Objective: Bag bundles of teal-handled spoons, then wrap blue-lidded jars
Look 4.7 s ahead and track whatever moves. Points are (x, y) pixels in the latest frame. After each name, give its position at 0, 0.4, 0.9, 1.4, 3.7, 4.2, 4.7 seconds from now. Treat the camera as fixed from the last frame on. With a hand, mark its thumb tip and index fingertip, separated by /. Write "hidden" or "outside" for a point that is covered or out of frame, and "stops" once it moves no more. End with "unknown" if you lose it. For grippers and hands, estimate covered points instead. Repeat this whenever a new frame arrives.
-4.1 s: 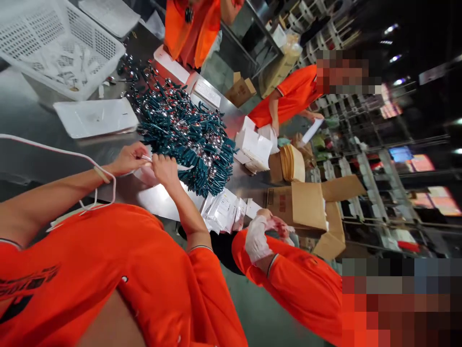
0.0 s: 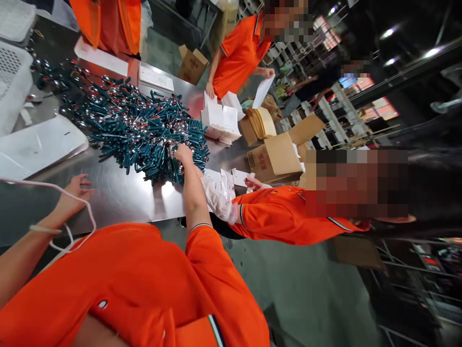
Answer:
bundle of teal-handled spoons: (173, 151) (161, 155) (114, 188) (113, 194) (102, 181) (102, 176) (106, 180)
left hand: (94, 190)/(88, 179) (116, 167)/(109, 157) unknown
right hand: (176, 156)/(176, 152) (159, 160)/(153, 156) (115, 192)/(103, 193) (115, 185)/(105, 198) (85, 185)/(97, 176) (84, 193)/(98, 181) unknown

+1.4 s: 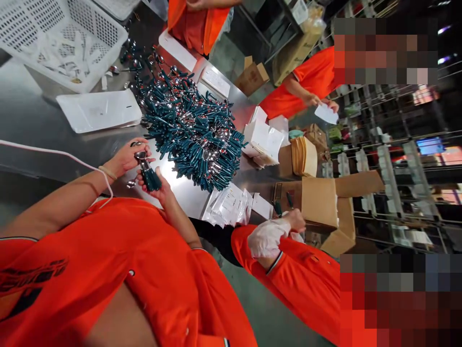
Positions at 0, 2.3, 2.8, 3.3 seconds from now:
bundle of teal-handled spoons: (147, 171) (145, 157) (145, 152) (147, 157)
left hand: (149, 143)/(143, 141) (145, 161)/(144, 157) unknown
right hand: (150, 164)/(138, 172) (132, 155)/(142, 150) (128, 161)/(141, 155) unknown

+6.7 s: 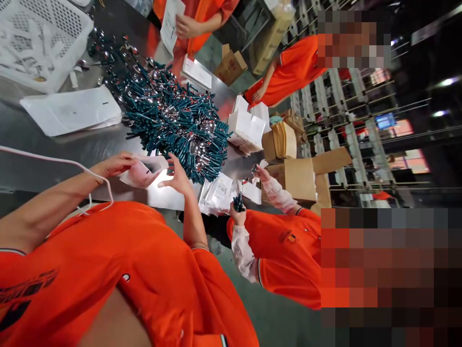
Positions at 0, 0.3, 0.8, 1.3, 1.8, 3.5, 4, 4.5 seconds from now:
white plastic bag: (137, 172) (142, 169) (139, 170) (143, 165) (141, 165) hidden hidden hidden
right hand: (154, 181)/(165, 151) (148, 166)/(147, 161) (155, 150)/(152, 154) (161, 156)/(163, 161) (160, 161)/(158, 164) (149, 144)/(156, 150) (124, 135)/(123, 137) (139, 182)/(140, 180)

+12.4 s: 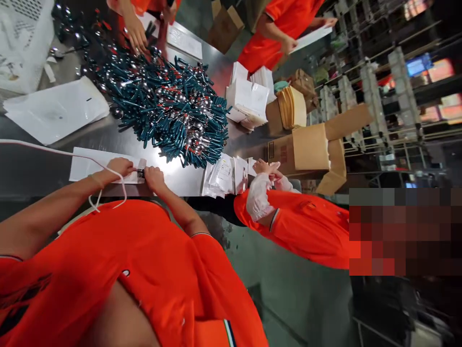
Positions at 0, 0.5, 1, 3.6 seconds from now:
bundle of teal-handled spoons: (141, 173) (144, 169) (148, 164) hidden
white plastic bag: hidden (114, 180) (137, 168) (133, 158)
right hand: (148, 172)/(147, 173) (142, 163)/(141, 162) (156, 157)/(153, 135) (146, 148)/(148, 148)

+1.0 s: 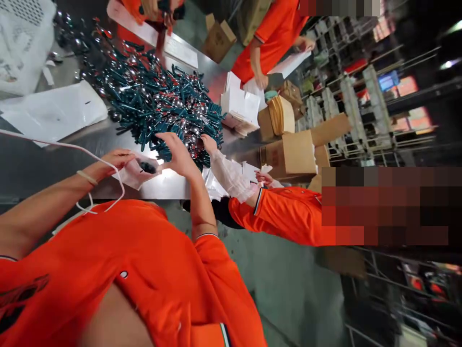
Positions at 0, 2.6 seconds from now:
white plastic bag: (136, 171) (132, 161)
left hand: (138, 160)/(136, 159) (121, 142)/(117, 143)
right hand: (155, 160)/(153, 139) (145, 151)/(147, 151)

